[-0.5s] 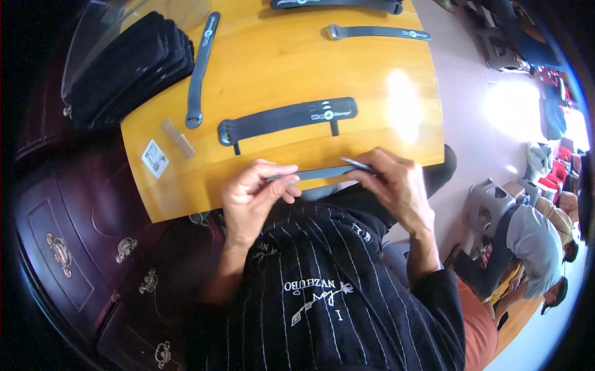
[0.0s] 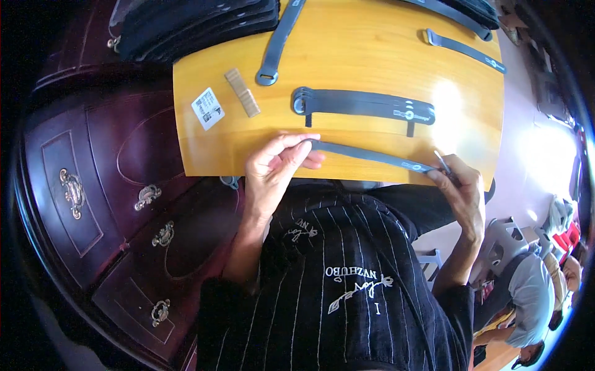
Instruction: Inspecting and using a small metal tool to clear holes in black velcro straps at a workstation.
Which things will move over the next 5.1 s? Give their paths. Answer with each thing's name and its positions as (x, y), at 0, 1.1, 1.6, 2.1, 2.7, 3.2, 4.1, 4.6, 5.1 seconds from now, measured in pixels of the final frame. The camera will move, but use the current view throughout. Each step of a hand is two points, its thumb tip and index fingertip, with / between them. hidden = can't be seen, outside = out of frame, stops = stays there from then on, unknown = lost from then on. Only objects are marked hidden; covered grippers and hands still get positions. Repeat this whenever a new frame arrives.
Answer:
black velcro strap with white logo: (372, 156) (368, 121) (367, 121) (368, 120) (364, 121) (362, 120) (365, 115) stops
black velcro strap with white logo: (467, 50) (467, 50) (467, 50) (467, 50) (467, 50) (467, 50) (467, 50) (467, 50) (453, 54)
small pointed metal tool: (444, 166) (459, 127) (465, 127) (465, 130) (449, 131) (444, 128) (453, 120) (406, 113) (461, 56)
left hand: (307, 146)/(314, 134) (303, 113)/(295, 112) (304, 112)/(293, 109) (305, 112)/(293, 108) (293, 114)/(283, 111) (291, 114)/(281, 112) (295, 108)/(290, 109) (323, 104)/(330, 103) (295, 91)/(322, 86)
right hand: (430, 174)/(436, 171) (439, 135)/(442, 142) (440, 132)/(440, 139) (440, 131)/(441, 139) (427, 128)/(431, 135) (425, 128)/(431, 136) (431, 123)/(438, 128) (397, 111)/(405, 124) (458, 62)/(463, 57)

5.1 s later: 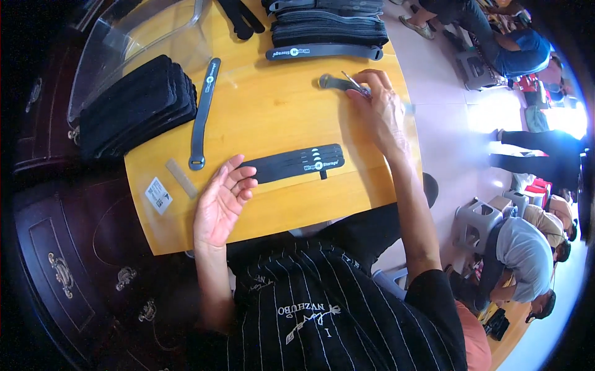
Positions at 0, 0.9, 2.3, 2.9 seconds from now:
black velcro strap with white logo: (348, 85) (302, 213) (285, 183) (286, 181)
small pointed metal tool: (356, 84) (368, 197) (368, 157) (368, 157)
left hand: (220, 168)/(241, 157) (244, 215)/(249, 208) (234, 190)/(226, 187) (234, 188)/(226, 187)
right hand: (354, 91)/(359, 84) (354, 211)/(356, 205) (351, 175)/(355, 179) (350, 171)/(356, 176)

